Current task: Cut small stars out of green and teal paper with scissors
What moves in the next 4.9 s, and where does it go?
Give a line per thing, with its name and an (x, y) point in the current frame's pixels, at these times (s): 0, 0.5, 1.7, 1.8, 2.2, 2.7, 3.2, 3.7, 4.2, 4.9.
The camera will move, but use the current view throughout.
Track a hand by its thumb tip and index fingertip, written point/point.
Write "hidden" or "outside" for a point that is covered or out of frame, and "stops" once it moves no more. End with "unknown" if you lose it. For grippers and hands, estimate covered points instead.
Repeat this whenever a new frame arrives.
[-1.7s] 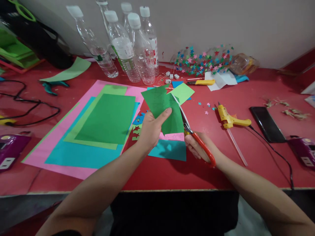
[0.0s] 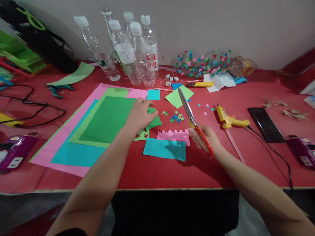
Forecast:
scissors with red and yellow handles: (194, 125) (194, 124) (222, 113) (221, 113) (208, 115) (205, 119) (188, 131) stops
small green paper with star cutouts: (152, 117) hidden (193, 110) (190, 112) (180, 114) (180, 114) (146, 94) (148, 94) (153, 95) (154, 94)
left hand: (159, 113)/(156, 107) (153, 114)/(157, 111) (181, 125)/(178, 110) (188, 131)/(187, 126) (184, 122)/(180, 133) (184, 123)/(184, 131) (155, 101)/(160, 104) (157, 102)/(161, 109) (160, 105)/(163, 115) (161, 104)/(167, 112)
right hand: (186, 129)/(195, 137) (184, 128)/(195, 135) (204, 116)/(208, 120) (203, 116)/(206, 122) (190, 125)/(194, 132) (190, 126)/(196, 130) (183, 141)/(193, 144) (181, 140)/(194, 144) (184, 138)/(191, 145) (186, 138)/(191, 146)

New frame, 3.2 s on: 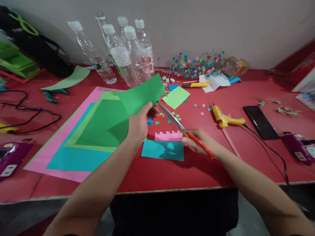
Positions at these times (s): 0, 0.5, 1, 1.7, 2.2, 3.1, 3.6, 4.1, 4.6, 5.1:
small green paper with star cutouts: (142, 96) (144, 97) (148, 97) (150, 96) (152, 97) (153, 96) (152, 95) (152, 96) (147, 102) (149, 104)
left hand: (151, 103)/(156, 106) (153, 104)/(157, 110) (156, 107)/(159, 116) (157, 106)/(163, 114) (157, 107)/(163, 113) (157, 107)/(160, 117) (156, 107)/(160, 117) (155, 108)/(158, 120) (159, 109)/(161, 121) (160, 110)/(165, 122)
right hand: (179, 142)/(190, 144) (178, 140)/(191, 144) (180, 138)/(189, 145) (182, 139)/(188, 147) (182, 138)/(189, 145) (179, 138)/(189, 144) (179, 138)/(190, 144) (181, 138)/(192, 145) (183, 135)/(186, 145) (178, 135)/(182, 148)

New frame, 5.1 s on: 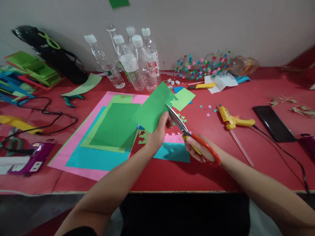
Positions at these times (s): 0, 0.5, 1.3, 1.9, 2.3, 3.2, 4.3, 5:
small green paper with star cutouts: (155, 107) (155, 108) (157, 102) (159, 100) (159, 99) (162, 98) stops
left hand: (166, 112)/(170, 124) (167, 112)/(172, 124) (165, 109)/(169, 122) (168, 110)/(166, 110) (165, 109)/(165, 116) (163, 112)/(159, 120) stops
right hand: (184, 137)/(188, 150) (181, 138)/(187, 150) (185, 138)/(193, 146) (184, 138)/(192, 146) (185, 139)/(193, 146) (188, 142)/(198, 147) stops

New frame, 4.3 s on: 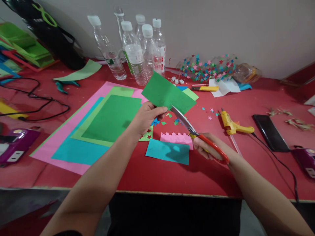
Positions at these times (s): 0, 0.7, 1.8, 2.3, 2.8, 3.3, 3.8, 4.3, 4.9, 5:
small green paper with star cutouts: (168, 96) (168, 96) (174, 94) stops
left hand: (167, 109)/(163, 117) (167, 110)/(163, 118) (167, 105)/(164, 111) (168, 107)/(165, 112) (168, 107)/(167, 111) (168, 107)/(165, 111) (168, 107)/(165, 112) (169, 107)/(166, 112) stops

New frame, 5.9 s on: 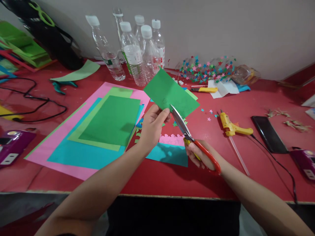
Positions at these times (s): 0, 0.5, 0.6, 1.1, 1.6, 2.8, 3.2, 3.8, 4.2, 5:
small green paper with star cutouts: (170, 94) (171, 95) (173, 97) (172, 96) (179, 98) (183, 110) (183, 111) stops
right hand: (186, 144)/(189, 154) (185, 143)/(189, 154) (185, 143)/(188, 153) (185, 142)/(190, 153) (184, 143)/(191, 153) (186, 145)/(195, 151) (186, 144)/(194, 151) (186, 143)/(195, 150) (186, 144)/(197, 150) (187, 144)/(198, 151)

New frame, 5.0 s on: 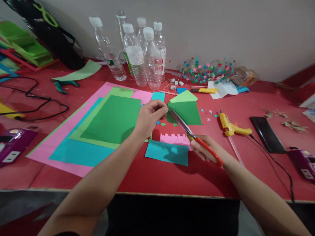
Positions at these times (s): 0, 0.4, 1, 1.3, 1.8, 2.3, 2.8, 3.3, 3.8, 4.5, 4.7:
small green paper with star cutouts: (184, 113) (187, 109) (185, 103) (187, 107) (186, 111) (186, 107) (183, 100) (183, 101) (184, 104) stops
left hand: (169, 109)/(167, 111) (171, 110)/(168, 112) (171, 111)/(167, 113) (171, 113)/(166, 113) (169, 112)/(165, 115) (170, 112)/(164, 114) (171, 111)/(166, 114) (172, 111)/(167, 114) stops
right hand: (187, 143)/(198, 150) (188, 142)/(194, 150) (187, 144)/(196, 151) (189, 146)/(200, 149) (188, 145)/(197, 149) (187, 144)/(196, 150) (186, 142)/(192, 150) stops

